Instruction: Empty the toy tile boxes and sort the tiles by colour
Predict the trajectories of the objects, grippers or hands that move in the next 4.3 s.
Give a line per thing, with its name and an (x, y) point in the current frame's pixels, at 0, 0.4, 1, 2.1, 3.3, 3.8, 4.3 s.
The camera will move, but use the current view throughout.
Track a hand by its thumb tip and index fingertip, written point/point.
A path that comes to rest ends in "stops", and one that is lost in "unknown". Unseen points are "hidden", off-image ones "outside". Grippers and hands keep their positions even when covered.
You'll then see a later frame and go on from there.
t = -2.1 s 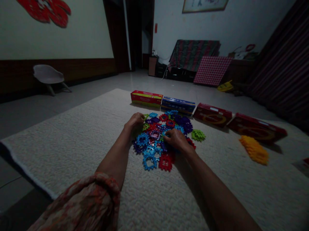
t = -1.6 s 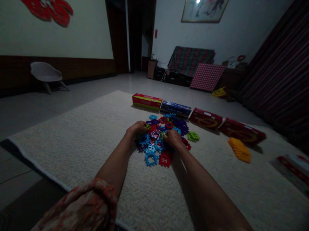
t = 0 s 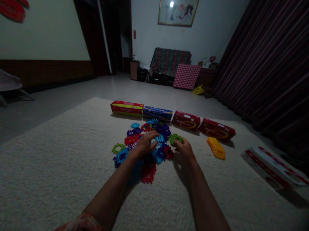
green toothed tile: (178, 140) (181, 144) (185, 149) (185, 149) hidden hidden hidden
green toothed tile: hidden hidden hidden (161, 125) (184, 138) (180, 141) (180, 141)
left hand: (156, 142)/(160, 136) (143, 135)/(146, 133) (149, 124)/(151, 122) (157, 122)/(158, 118) (166, 133)/(165, 130) unknown

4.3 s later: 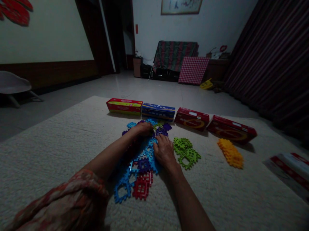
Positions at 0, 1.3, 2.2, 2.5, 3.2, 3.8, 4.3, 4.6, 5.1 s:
green toothed tile: (156, 128) (151, 127) (158, 125) (158, 125) (161, 123) (161, 125) (159, 118) (156, 122) (178, 148)
left hand: (150, 132)/(153, 131) (144, 127)/(147, 127) (149, 129)/(146, 127) (148, 125)/(147, 127) (156, 125)/(161, 123) (156, 126)/(159, 125) (155, 121)/(155, 118) (152, 122)/(153, 119) (172, 140)/(174, 135)
right hand: (155, 143)/(155, 138) (160, 138)/(156, 134) (172, 137)/(169, 133) (179, 134)/(175, 129) (182, 133)/(179, 129) (181, 134)/(176, 130) (183, 133)/(180, 128) (190, 144)/(186, 138) (185, 168)/(183, 155)

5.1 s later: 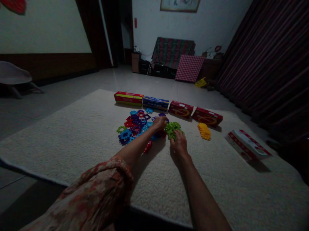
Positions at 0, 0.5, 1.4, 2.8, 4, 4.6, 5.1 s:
green ring-shaped gear tile: (121, 130) (121, 127) (122, 121) hidden hidden hidden hidden
purple toothed tile: hidden hidden hidden hidden (168, 125) (161, 123) hidden
left hand: (165, 122)/(167, 119) (125, 126)/(126, 122) (119, 125)/(123, 123) (177, 126)/(180, 127) (165, 124)/(170, 122) (159, 121)/(162, 118) (164, 119)/(167, 117)
right hand: (173, 138)/(172, 131) (150, 145)/(147, 140) (140, 143)/(136, 140) (178, 128)/(182, 124) (179, 127)/(180, 122) stops

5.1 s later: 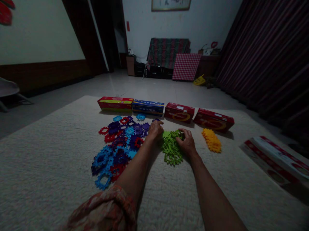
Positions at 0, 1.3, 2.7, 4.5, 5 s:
small green toothed tile: hidden hidden (176, 139) (189, 132) (190, 131)
left hand: (159, 127)/(162, 124) (172, 131)/(175, 129) (170, 127)/(172, 125) (170, 127)/(172, 124) (164, 123)/(165, 119)
right hand: (177, 138)/(178, 130) (191, 137)/(187, 133) (178, 140)/(174, 138) (194, 135)/(188, 129) (178, 142)/(176, 139)

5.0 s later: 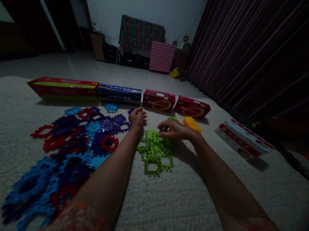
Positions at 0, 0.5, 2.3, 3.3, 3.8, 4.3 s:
small green toothed tile: hidden (158, 134) (172, 120) (173, 120) hidden hidden
solid green gear tile: (152, 135) (152, 135) (152, 135) (151, 132) (163, 125) (172, 119)
right hand: (160, 134)/(158, 130) (156, 139)/(154, 131) (169, 123)/(163, 118) (154, 137)/(150, 133) unknown

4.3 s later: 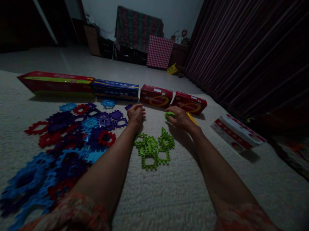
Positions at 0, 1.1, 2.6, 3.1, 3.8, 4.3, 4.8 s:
small green toothed tile: (167, 141) (165, 138) hidden (171, 114) stops
small green toothed tile: hidden hidden (164, 144) (164, 144) (167, 141) (170, 132) (169, 132)
right hand: (170, 118)/(164, 112) (166, 135)/(164, 132) unknown

